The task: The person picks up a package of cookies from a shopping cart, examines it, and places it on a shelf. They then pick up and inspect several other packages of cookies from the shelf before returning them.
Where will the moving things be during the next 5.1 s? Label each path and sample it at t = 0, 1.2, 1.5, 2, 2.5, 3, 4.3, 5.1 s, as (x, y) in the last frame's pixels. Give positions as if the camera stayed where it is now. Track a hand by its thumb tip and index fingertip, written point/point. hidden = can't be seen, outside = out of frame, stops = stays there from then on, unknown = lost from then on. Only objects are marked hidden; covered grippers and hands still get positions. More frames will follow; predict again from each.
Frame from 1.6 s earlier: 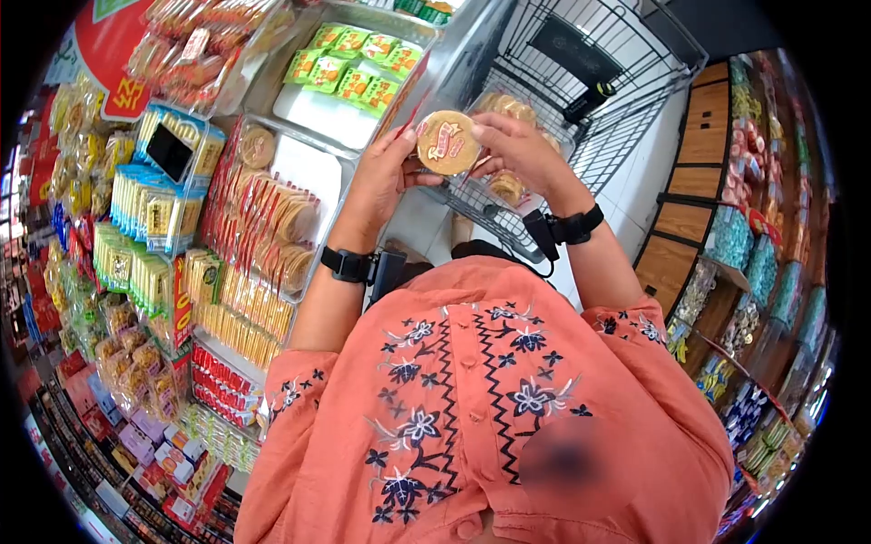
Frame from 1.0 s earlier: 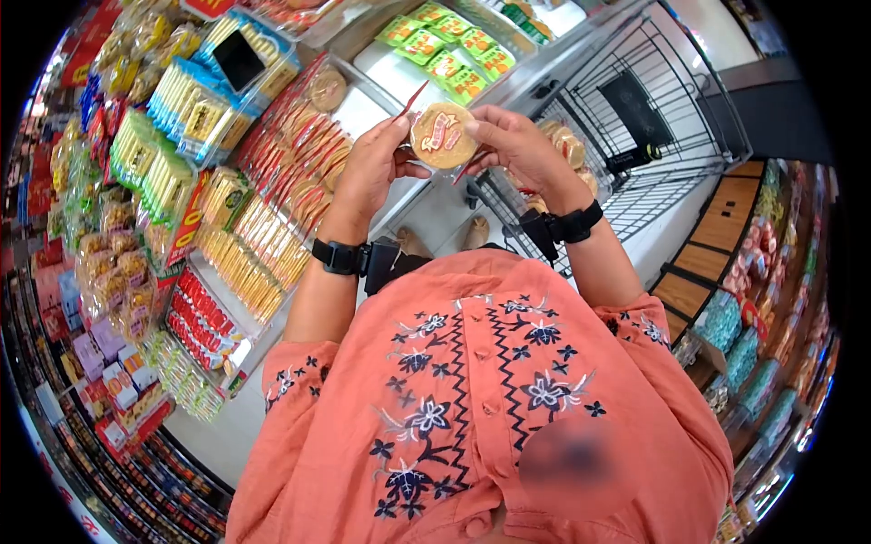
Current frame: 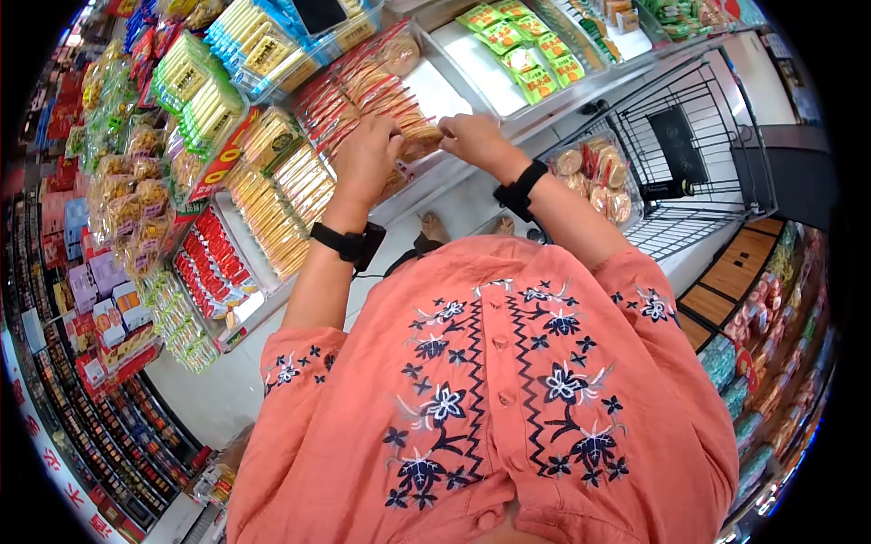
round cookie pack in clear red-edged wrapper: hidden hidden hidden hidden (603, 228) (602, 225) (651, 192) (535, 98)
left hand: (399, 137)/(393, 131) (405, 146)/(393, 135) (425, 134)/(414, 127) (542, 158)/(535, 154) (570, 171)/(564, 169) (586, 184)/(577, 181) (634, 148)/(625, 153) (515, 111)/(513, 103)
right hand: (443, 143)/(444, 135) (426, 159)/(428, 154) (446, 140)/(447, 137) (627, 169)/(623, 169) (614, 217)/(607, 218) (612, 214)/(605, 216) (680, 214)/(674, 218) (566, 104)/(551, 102)

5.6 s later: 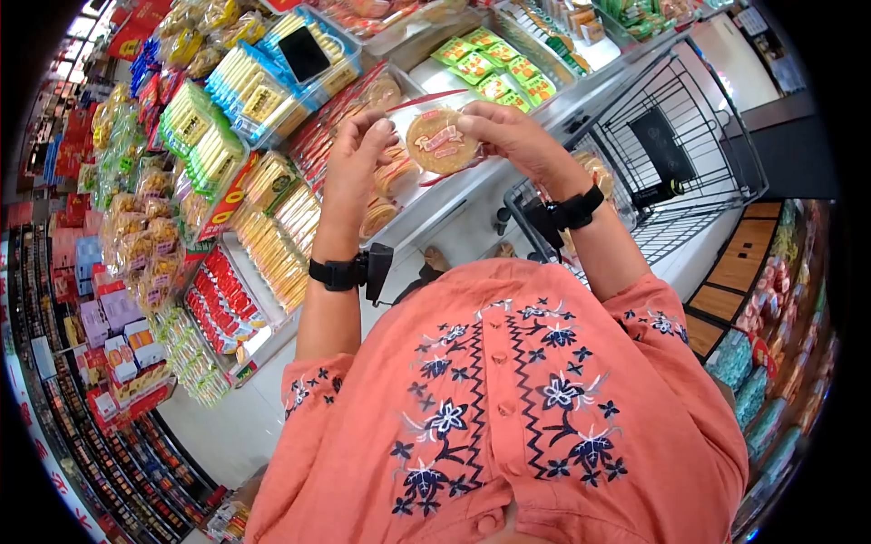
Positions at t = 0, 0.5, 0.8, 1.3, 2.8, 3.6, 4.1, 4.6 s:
round cookie pack in clear red-edged wrapper: (440, 140) (424, 149) (414, 155) (408, 172) (405, 181) stops
left hand: (380, 122)/(385, 115) (396, 129)/(397, 127) (387, 142)/(385, 139) (388, 170)/(383, 165) (394, 183)/(384, 172) (525, 162)/(519, 157) (551, 178)/(544, 175) (555, 182)/(549, 179)
right hand: (463, 117)/(453, 128) (440, 125)/(432, 137) (428, 132)/(420, 137) (433, 170)/(431, 170) (422, 194)/(423, 190) (612, 187)/(610, 190) (605, 220)/(597, 226) (617, 220)/(613, 221)

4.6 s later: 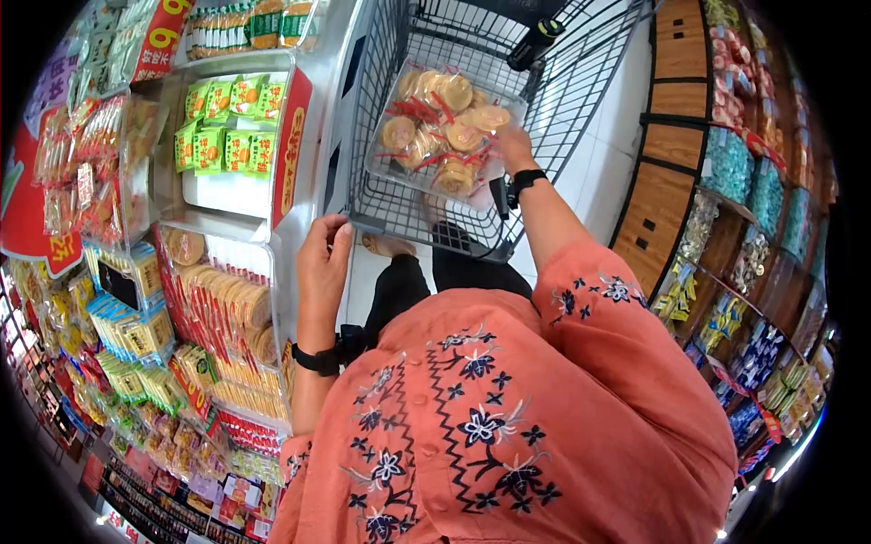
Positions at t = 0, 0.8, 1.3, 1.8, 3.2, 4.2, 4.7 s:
round cookie pack in clear red-edged wrapper: (491, 121) (296, 316) (206, 370) (200, 393) (235, 381) (250, 347) (253, 345)
left hand: (348, 227)/(344, 221) (246, 316)/(261, 275) (200, 384)/(197, 365) (200, 400)/(197, 381) (224, 385)/(216, 370) (246, 353)/(239, 353) (253, 355)/(241, 356)
right hand: (495, 125)/(493, 125) (261, 280)/(289, 276) (177, 350)/(190, 338) (191, 393)/(194, 375) (225, 356)/(227, 344) (254, 313)/(246, 305) (256, 306)/(250, 293)

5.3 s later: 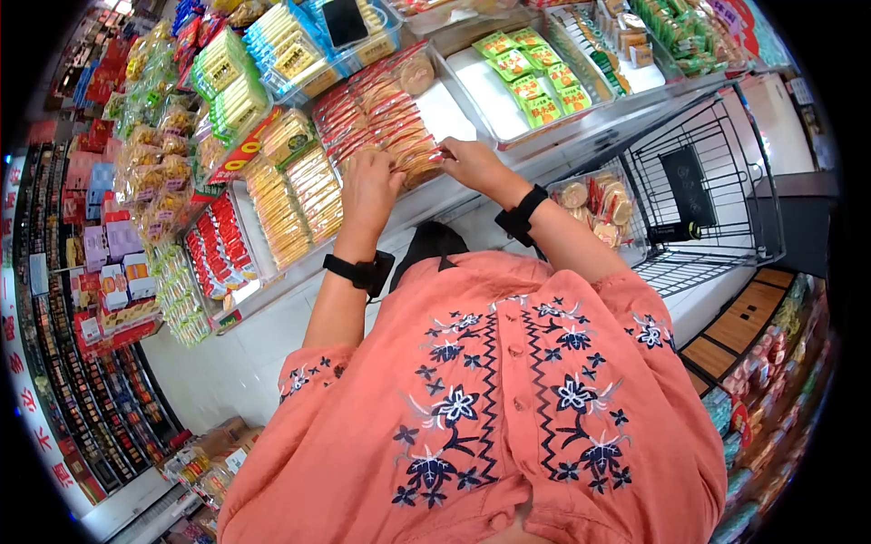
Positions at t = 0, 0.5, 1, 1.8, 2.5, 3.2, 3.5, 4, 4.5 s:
round cookie pack in clear red-edged wrapper: (422, 165) (447, 161) hidden hidden hidden hidden hidden hidden hidden
round cookie pack in clear red-edged wrapper: hidden hidden hidden (620, 203) (631, 211) (625, 196) (602, 167) (584, 156) (543, 137)
left hand: (400, 174)/(392, 159) (435, 145)/(432, 133) (518, 160)/(513, 154) (519, 178)/(514, 169) (551, 182)/(547, 167) (622, 206)/(623, 201) (603, 169)/(606, 173) (558, 132)/(562, 105) (530, 116)/(527, 120)
right hand: (444, 159)/(443, 151) (504, 114)/(500, 114) (624, 207)/(619, 204) (615, 202)/(615, 197) (641, 217)/(638, 215) (678, 211)/(667, 205) (636, 183)/(617, 180) (614, 163)/(591, 162) (555, 149)/(524, 153)

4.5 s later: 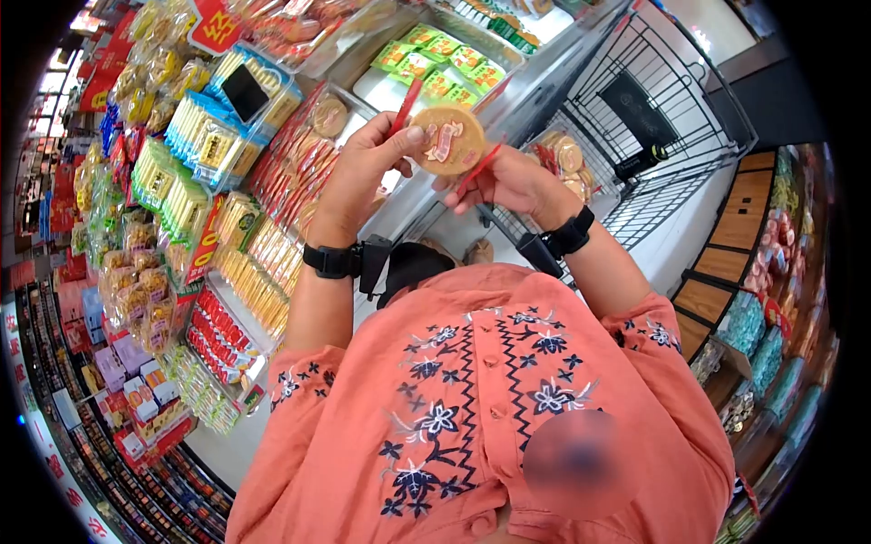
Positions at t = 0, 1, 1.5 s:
round cookie pack in clear red-edged wrapper: (446, 140) (336, 120) (351, 106)
left hand: (418, 130)/(423, 132) (320, 115)/(321, 117) (309, 112)/(305, 101)
right hand: (465, 145)/(438, 161) (371, 124)/(366, 136) (362, 95)/(367, 97)

